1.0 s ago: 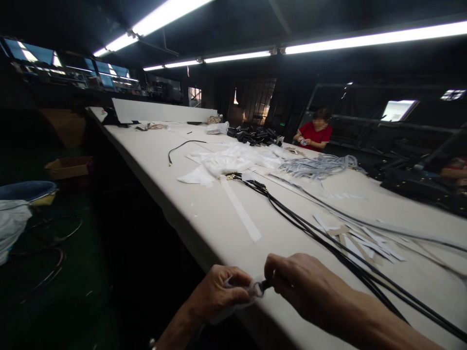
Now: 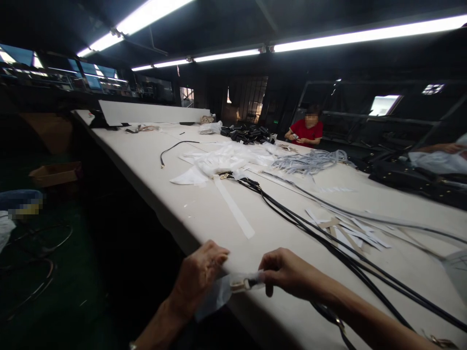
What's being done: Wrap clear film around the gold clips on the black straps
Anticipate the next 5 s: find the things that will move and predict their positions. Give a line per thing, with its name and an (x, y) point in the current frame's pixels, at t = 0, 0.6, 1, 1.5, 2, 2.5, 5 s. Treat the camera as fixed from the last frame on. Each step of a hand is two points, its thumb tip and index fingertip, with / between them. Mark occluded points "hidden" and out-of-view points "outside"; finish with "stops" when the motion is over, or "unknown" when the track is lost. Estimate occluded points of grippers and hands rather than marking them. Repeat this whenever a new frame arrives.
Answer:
black strap with gold clips: (292, 292) (297, 294) (277, 292) (286, 295) (276, 299) (279, 291) (244, 139)
clear film sleeve: (223, 293) (235, 280) (243, 297) (249, 287) (243, 287) (244, 317) (149, 308)
left hand: (223, 257)/(229, 258) (247, 293)/(246, 294) (265, 304)/(263, 299) (256, 297)/(262, 289) (258, 296)/(259, 296) (265, 306)/(267, 300) (159, 260)/(161, 264)
right hand: (262, 279)/(260, 286) (275, 280)/(276, 294) (275, 294)/(274, 295) (296, 300)/(296, 310) (288, 311)/(282, 303) (271, 280)/(272, 292) unknown

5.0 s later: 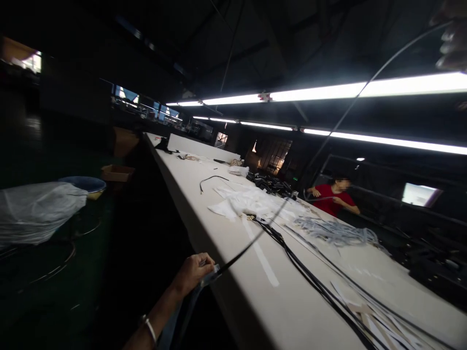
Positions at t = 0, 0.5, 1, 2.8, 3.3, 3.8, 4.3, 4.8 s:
black strap with gold clips: (292, 194) (257, 198) (243, 221) (407, 300) stops
clear film sleeve: (188, 311) (216, 279) (241, 220) (407, 300) stops
black strap with gold clips: hidden hidden hidden (306, 259) (289, 243) (313, 294) (327, 297) (309, 300)
clear film sleeve: hidden (186, 290) (222, 248) (255, 230) (262, 249) (271, 273) (283, 307) (267, 295)
left hand: (217, 264)/(214, 269) (247, 211)/(242, 213) (292, 151)/(279, 154) (285, 223)/(276, 232) unknown

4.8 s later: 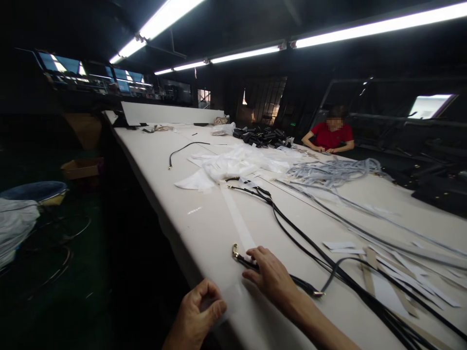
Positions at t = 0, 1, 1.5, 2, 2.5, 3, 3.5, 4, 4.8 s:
black strap with gold clips: (296, 281) outside outside outside outside outside outside outside outside
clear film sleeve: (232, 299) outside outside (237, 348) outside outside outside outside outside
left hand: (227, 300)/(216, 308) outside outside (226, 347)/outside outside outside outside outside outside
right hand: (249, 270)/(246, 258) outside/(240, 341) outside (284, 343)/outside (264, 341)/outside outside/(251, 349) outside outside outside

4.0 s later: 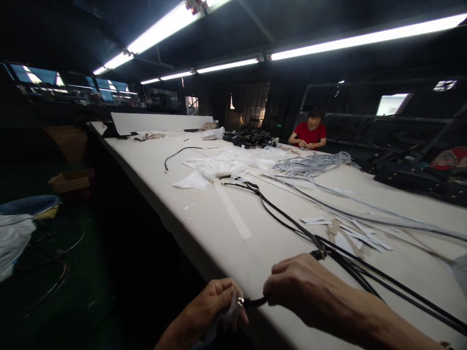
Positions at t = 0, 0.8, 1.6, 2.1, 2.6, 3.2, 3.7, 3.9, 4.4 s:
black strap with gold clips: (277, 292) (276, 303) (292, 321) (281, 290) (285, 297) (289, 299) (295, 293) (297, 294) (287, 282)
clear film sleeve: (228, 313) (234, 307) (249, 301) (245, 292) (263, 299) (265, 301) (274, 291) (276, 297) (271, 285)
left hand: (238, 283)/(240, 303) (240, 313)/(237, 304) (262, 331)/(259, 276) (240, 298)/(236, 307) (255, 307)/(258, 308) (266, 313)/(269, 310) (275, 306)/(276, 298) (280, 312)/(285, 300) (280, 291)/(278, 292)
right hand: (276, 292)/(278, 311) (277, 307)/(278, 318) (259, 300)/(265, 315) (283, 292)/(285, 304) (298, 307)/(295, 311) (306, 319)/(310, 320) (308, 291)/(311, 301) (308, 291)/(304, 301) (299, 285)/(302, 291)

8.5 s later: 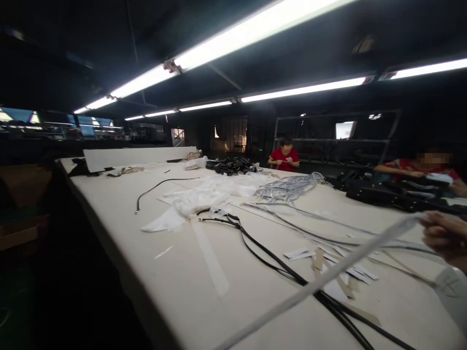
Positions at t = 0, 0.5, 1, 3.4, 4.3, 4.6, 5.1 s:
clear film sleeve: (210, 258) (210, 258) (206, 253) hidden hidden (169, 327) outside
black strap with gold clips: hidden hidden hidden (233, 240) (247, 249) (239, 267) outside
pile of translucent film sleeves: (202, 196) (202, 196) (202, 196) (205, 204) (214, 195) stops

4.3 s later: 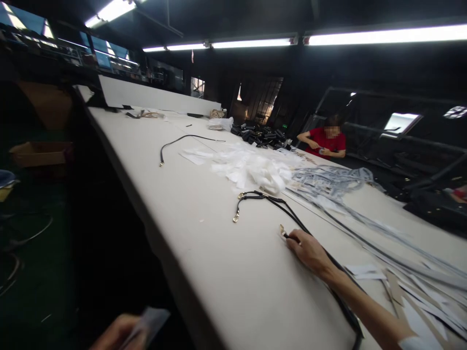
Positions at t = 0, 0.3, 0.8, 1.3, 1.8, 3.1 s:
black strap with gold clips: (306, 251) (351, 311) hidden hidden hidden outside
right hand: (288, 240)/(289, 243) (324, 289)/(309, 273) unknown

